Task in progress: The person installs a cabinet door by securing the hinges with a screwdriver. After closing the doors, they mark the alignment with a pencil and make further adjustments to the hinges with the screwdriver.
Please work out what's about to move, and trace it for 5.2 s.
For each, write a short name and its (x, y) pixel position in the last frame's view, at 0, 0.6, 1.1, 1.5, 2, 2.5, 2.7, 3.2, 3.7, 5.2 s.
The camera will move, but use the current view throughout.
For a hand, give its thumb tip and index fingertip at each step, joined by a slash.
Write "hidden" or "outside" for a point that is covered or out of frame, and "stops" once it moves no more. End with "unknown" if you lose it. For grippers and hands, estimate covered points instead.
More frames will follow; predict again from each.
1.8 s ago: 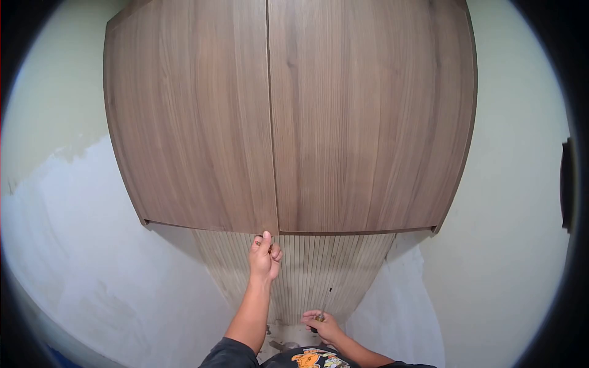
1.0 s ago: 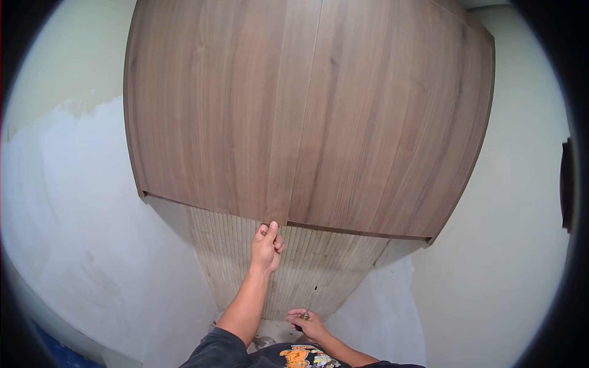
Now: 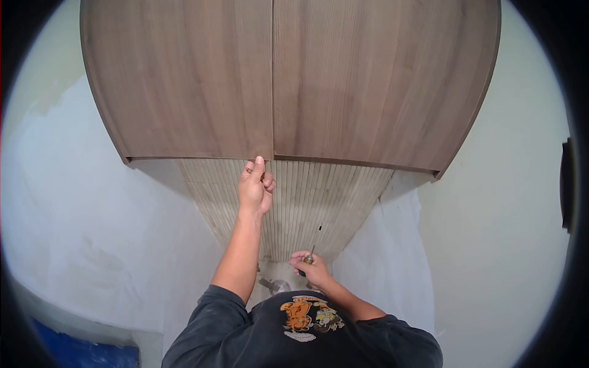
screwdriver with black and yellow handle: (310, 258) (308, 255) (305, 251) (303, 248) (289, 242) (295, 239) (296, 239) (301, 239) (313, 236) (318, 167)
short yellow pencil: hidden hidden (272, 227) (270, 222) (260, 197) (255, 135) (250, 112) (290, 190) (303, 212) (214, 148)
wood-grain cabinet door: (179, 55) (185, 54) (181, 52) (181, 52) (181, 52) (181, 52) (181, 52) (181, 52) (181, 52) (135, 8)
left hand: (258, 157)/(256, 171) (258, 155)/(260, 161) (271, 214)/(277, 214) (276, 218)/(278, 217) (258, 200)/(260, 197) (254, 144)/(257, 134) (247, 123)/(251, 109) (285, 192)/(287, 187) (300, 216)/(304, 214) (219, 140)/(231, 140)
right hand: (293, 262)/(293, 257) (292, 260)/(291, 256) (292, 252)/(290, 251) (292, 247)/(287, 248) (277, 240)/(274, 241) (281, 240)/(279, 240) (283, 239)/(280, 239) (288, 240)/(287, 237) (301, 236)/(297, 238) (301, 161)/(317, 147)

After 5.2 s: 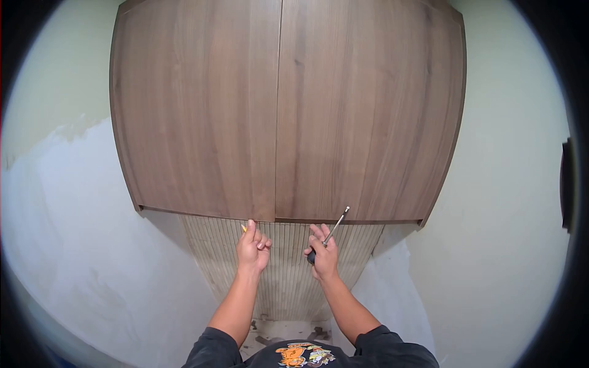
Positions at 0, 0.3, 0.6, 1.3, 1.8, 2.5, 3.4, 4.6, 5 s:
wood-grain cabinet door: (193, 101) (192, 101) (194, 105) (190, 112) (193, 105) (198, 86) (198, 91) (203, 93) (203, 93)
wood-grain cabinet door: (370, 106) (370, 106) (372, 113) (361, 117) (369, 112) (375, 110) (372, 105) (372, 101) (377, 105)

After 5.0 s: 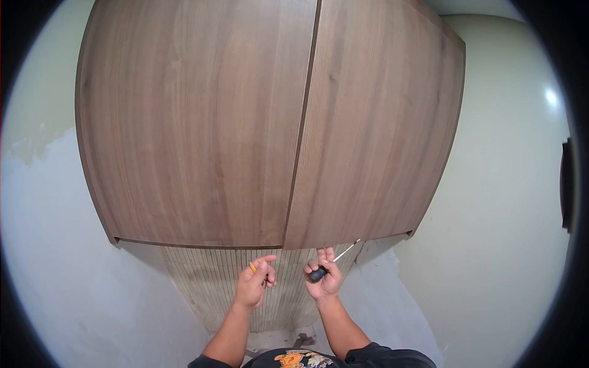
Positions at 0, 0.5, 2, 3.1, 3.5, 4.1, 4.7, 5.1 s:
screwdriver with black and yellow handle: (330, 263) (300, 298) (277, 327) (291, 301) (364, 247) (387, 202) (392, 196) (392, 196)
short yellow pencil: (253, 268) (284, 290) (320, 266) (356, 307) (397, 323) (445, 337) (453, 332) (455, 327)
wood-grain cabinet door: (379, 129) (374, 143) (374, 143) (395, 217) (485, 240) (489, 223) stops
left hand: (263, 262)/(274, 259) (274, 278)/(283, 274) (275, 335)/(278, 326) (288, 309)/(294, 299) (357, 254)/(361, 242) (382, 206)/(379, 200) (387, 197)/(384, 198) (387, 201)/(387, 195)
right hand: (324, 262)/(328, 247) (286, 295)/(283, 290) (313, 271)/(316, 264) (354, 306)/(356, 304) (424, 336)/(398, 327) (454, 331)/(453, 326) (461, 325)/(460, 320) (462, 320)/(461, 316)

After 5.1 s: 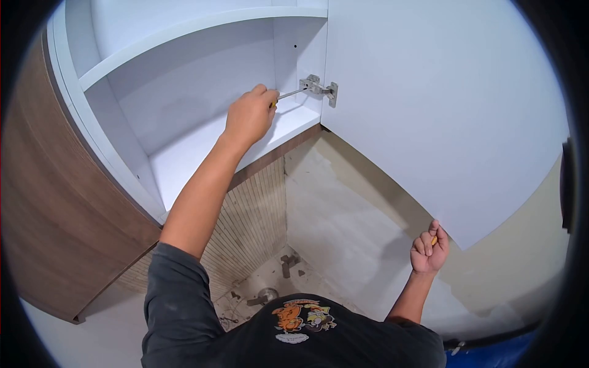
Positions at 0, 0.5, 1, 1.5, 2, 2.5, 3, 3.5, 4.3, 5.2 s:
screwdriver with black and yellow handle: (280, 98) (284, 96) (161, 202) hidden hidden hidden hidden (159, 296) (175, 272) (305, 254)
short yellow pencil: (434, 240) (433, 240) (379, 250) (300, 255) (246, 218) (237, 212) (238, 216) hidden hidden hidden
wood-grain cabinet door: (440, 97) (443, 92) (450, 85) (291, 47) (234, 31) (227, 24) (226, 26) (226, 55) (244, 52) (199, 90)
left hand: (275, 107)/(272, 98) (273, 106)/(273, 101) (272, 233)/(243, 225) unknown
right hand: (441, 229)/(438, 227) (440, 228)/(437, 226) (437, 237)/(415, 239) (299, 259)/(289, 237) (240, 222)/(234, 206) (230, 217)/(223, 200) (230, 220)/(223, 203) (226, 224)/(222, 216) (217, 220)/(219, 223) (308, 234)/(299, 238)

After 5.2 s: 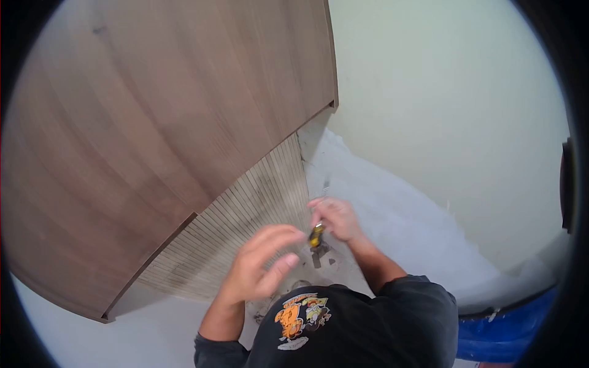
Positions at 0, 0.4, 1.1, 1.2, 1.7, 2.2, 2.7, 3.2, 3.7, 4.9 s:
screwdriver with black and yellow handle: (318, 227) (473, 183) (510, 180) (509, 173) (510, 176) (507, 177) (427, 172) (306, 229) (251, 275) (259, 277)
short yellow pencil: hidden hidden hidden hidden hidden hidden hidden hidden (263, 187) (244, 197)
wood-grain cabinet door: (198, 78) (198, 78) (201, 35) (201, 33) (225, 18) (245, 24) outside outside (230, 44) (214, 5)
left hand: (293, 259)/(295, 243) (470, 310)/(480, 297) (237, 190)/(239, 184) (234, 191)/(237, 185) (223, 189)/(230, 184) (239, 187)/(244, 182) (365, 207)/(359, 184) (316, 230)/(306, 218) (262, 263)/(264, 268) (271, 269)/(274, 266)
right hand: (320, 206)/(312, 211) (497, 182)/(489, 163) (526, 198)/(529, 174) (522, 190)/(526, 167) (520, 187)/(514, 170) (521, 196)/(521, 172) (438, 156)/(430, 157) (307, 203)/(300, 207) (251, 171)/(244, 174) (237, 176)/(239, 187)

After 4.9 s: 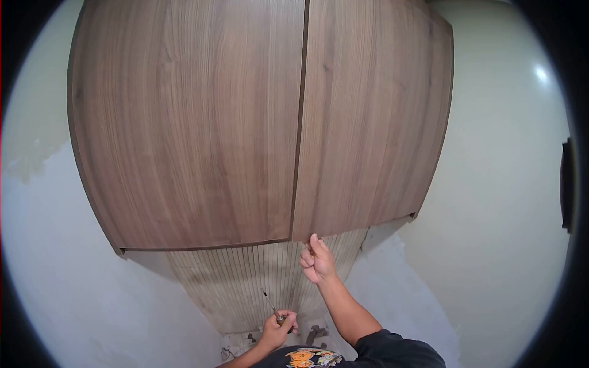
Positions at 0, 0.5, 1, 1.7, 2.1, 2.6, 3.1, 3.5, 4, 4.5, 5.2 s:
screwdriver with black and yellow handle: (278, 316) (277, 321) (277, 321) (269, 321) (270, 320) (272, 321) (271, 321) (274, 322) (272, 322) (270, 323) (284, 330)
wood-grain cabinet door: (375, 115) (363, 143) (360, 149) (355, 148) (354, 150) (361, 149) (365, 146) (378, 124) stops
right hand: (317, 236)/(314, 244) (315, 237)/(311, 245) (318, 237)/(310, 243) (313, 237)/(301, 238) (313, 238)/(303, 240) (314, 239)/(304, 240) (317, 239)/(309, 241) (315, 240)/(312, 246) stops

